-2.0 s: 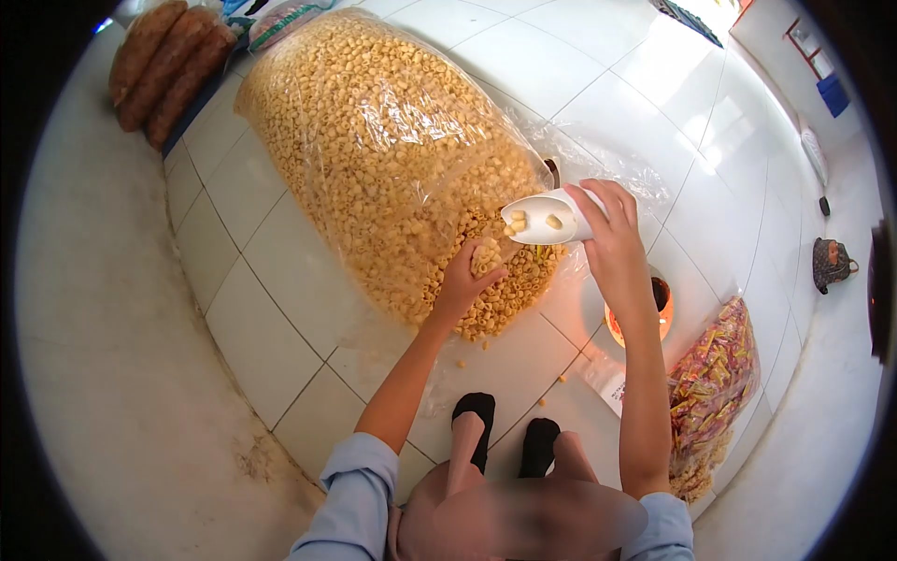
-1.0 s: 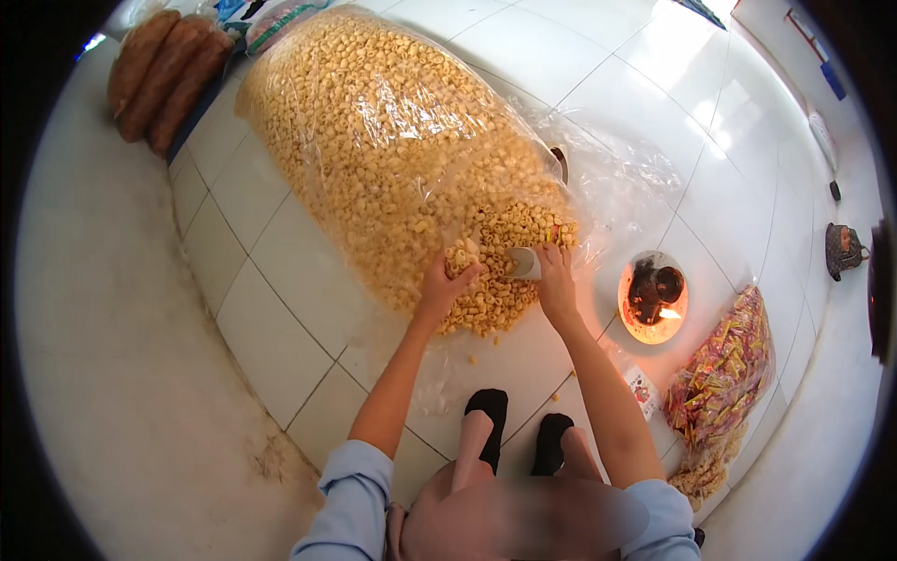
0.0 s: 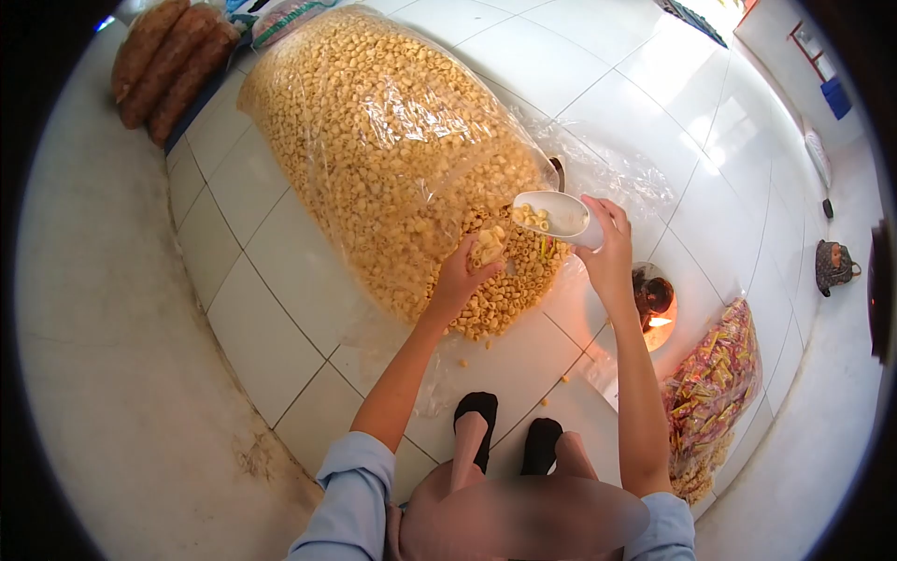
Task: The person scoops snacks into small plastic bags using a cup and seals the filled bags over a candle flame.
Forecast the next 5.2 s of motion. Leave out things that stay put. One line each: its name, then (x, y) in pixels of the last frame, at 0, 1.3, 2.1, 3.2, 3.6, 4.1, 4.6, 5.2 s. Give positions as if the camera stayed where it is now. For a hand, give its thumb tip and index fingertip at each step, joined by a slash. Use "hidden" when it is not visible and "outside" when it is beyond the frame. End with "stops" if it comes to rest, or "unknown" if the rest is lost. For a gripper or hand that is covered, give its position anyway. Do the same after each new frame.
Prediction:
white plastic scoop cup: (556, 219) (583, 371) stops
small clear bag of snacks: (486, 250) (661, 371) (493, 303) (496, 293) (503, 294) (520, 277) (675, 457) (735, 463)
left hand: (503, 263)/(491, 242) (704, 332)/(702, 256) (482, 252)/(488, 253) (478, 248)/(481, 244) (490, 249)/(490, 248) (496, 220)/(498, 213) (714, 400)/(706, 384) (763, 424)/(764, 406)
right hand: (581, 246)/(586, 201) (740, 299)/(735, 290) (496, 251)/(498, 255) (507, 245)/(500, 246) (514, 237)/(512, 250) (535, 222)/(539, 216) (750, 422)/(746, 403) (785, 439)/(783, 427)

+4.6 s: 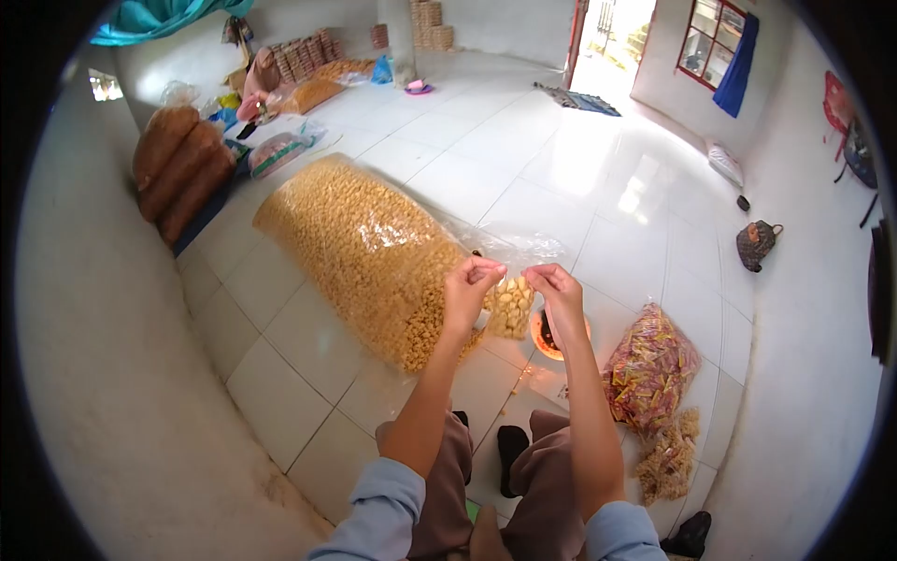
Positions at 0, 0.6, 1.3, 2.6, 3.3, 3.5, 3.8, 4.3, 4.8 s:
small clear bag of snacks: (510, 303) (572, 317) (564, 311) stops
left hand: (503, 269)/(499, 267) (565, 287)/(562, 281) (559, 281)/(555, 278) (553, 281)/(547, 275) (549, 272)/(538, 260) (557, 283)/(555, 270) (560, 282)/(558, 272) (551, 277)/(548, 272) (546, 276)/(538, 272)
right hand: (529, 273)/(529, 272) (597, 293)/(596, 291) (598, 289)/(604, 282) (585, 289)/(591, 282) (581, 286)/(583, 287) (580, 287)/(582, 285) (586, 287)/(585, 286) stops

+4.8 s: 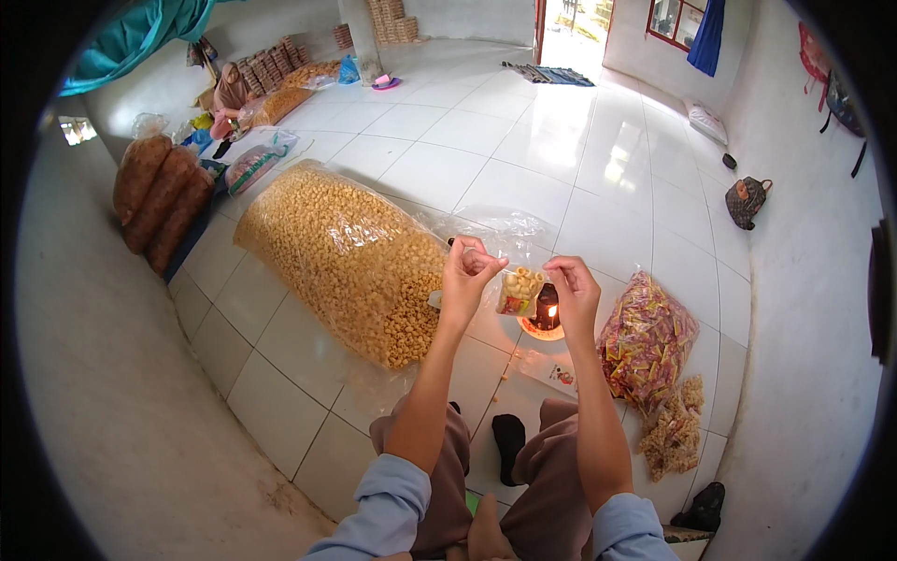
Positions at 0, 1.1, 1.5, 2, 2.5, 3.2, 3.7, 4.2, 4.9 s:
small clear bag of snacks: (520, 290) (519, 294) (527, 320) (570, 345) (548, 353) (548, 352) (548, 347) (551, 343) (553, 337)
left hand: (501, 259)/(492, 256) (495, 276)/(495, 269) (531, 297)/(528, 284) (569, 301)/(565, 301) (543, 331)/(540, 334) (541, 330)/(539, 334) (536, 326)/(536, 329) stops
right hand: (550, 267)/(548, 265) (544, 276)/(543, 274) (549, 295)/(550, 293) (591, 305)/(586, 305) (560, 329)/(557, 332) (556, 331)/(554, 334) (556, 326)/(554, 328) (553, 321)/(553, 325) (556, 319)/(553, 319)

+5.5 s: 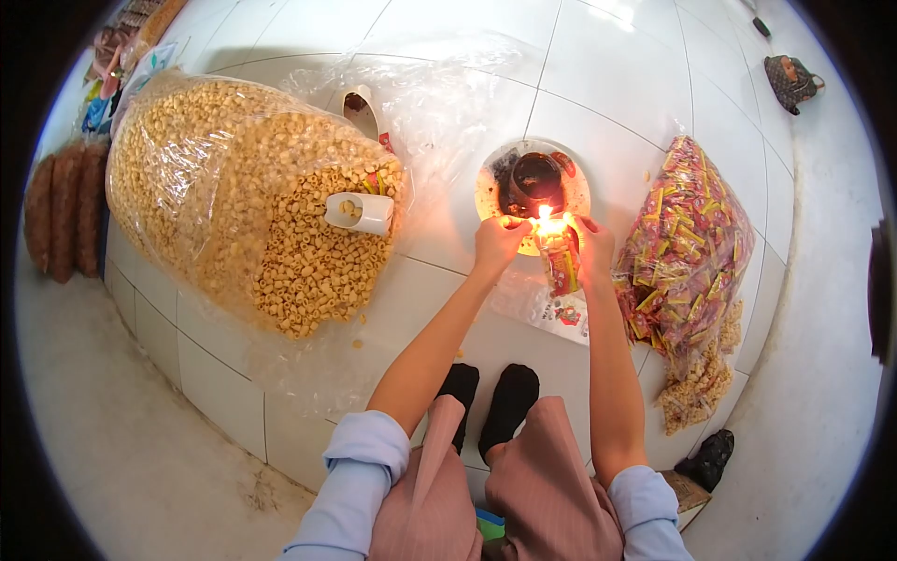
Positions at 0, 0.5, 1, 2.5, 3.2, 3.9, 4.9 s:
small clear bag of snacks: (558, 255) (546, 266) (535, 284) (541, 265) (547, 260) (549, 259) (615, 420)
left hand: (530, 224)/(527, 231) (537, 265)/(534, 259) (530, 284)/(528, 276) (517, 234)/(521, 236) (531, 228)/(535, 230) (531, 226)/(534, 226) outside
right hand: (570, 215)/(567, 217) (563, 265)/(564, 247) (572, 274)/(573, 258) (561, 232)/(561, 231) (575, 228)/(572, 226) (578, 227)/(575, 227) outside

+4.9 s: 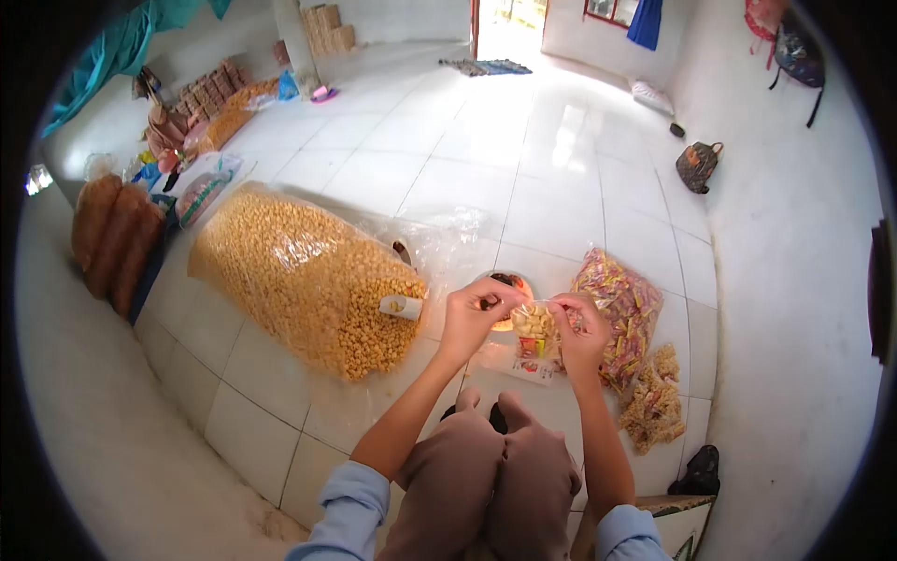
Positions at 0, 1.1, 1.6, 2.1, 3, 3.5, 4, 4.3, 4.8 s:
small clear bag of snacks: (534, 332) (576, 318) (605, 413) (658, 431) (693, 433) stops
left hand: (520, 304)/(517, 282) (587, 284)/(569, 271) (628, 391)/(618, 384) (670, 407)/(674, 393) (449, 408)/(450, 406) (475, 354)/(474, 347) (493, 352)/(487, 350) (488, 350)/(485, 351) (471, 333)/(469, 334)
right hand: (554, 304)/(559, 303) (606, 314)/(609, 300) (631, 394)/(630, 397) (678, 416)/(686, 415) (561, 414)/(557, 413) (520, 366)/(524, 364) (503, 361)/(517, 356) stops

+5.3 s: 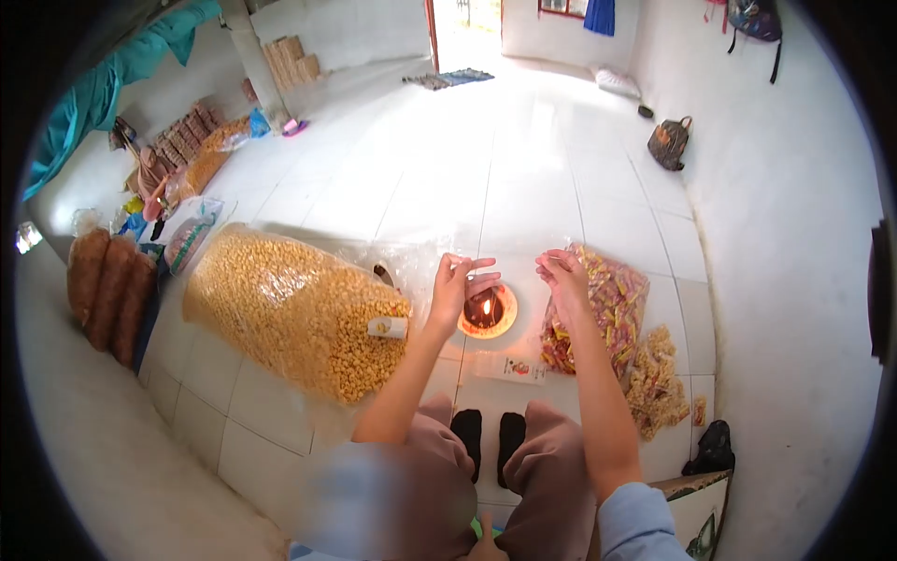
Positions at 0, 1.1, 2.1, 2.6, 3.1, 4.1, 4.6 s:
small empty clear plastic bag: (510, 271) (518, 303) (519, 306) (528, 313) (564, 340) (549, 328) (495, 323)
yellow and red seasoning sachet: hidden hidden hidden hidden hidden (564, 307) (521, 304)
left hand: (469, 257)/(468, 263) (500, 313)/(494, 310) (486, 319)/(484, 312) (522, 343)/(526, 282) (560, 352)/(556, 333) (556, 335)/(542, 321) (511, 334)/(489, 303)
right hand: (545, 257)/(543, 255) (535, 304)/(524, 298) (551, 303)/(545, 305) (539, 312)/(535, 313) (567, 335)/(564, 335) (572, 305)/(579, 300) (533, 300)/(544, 297)

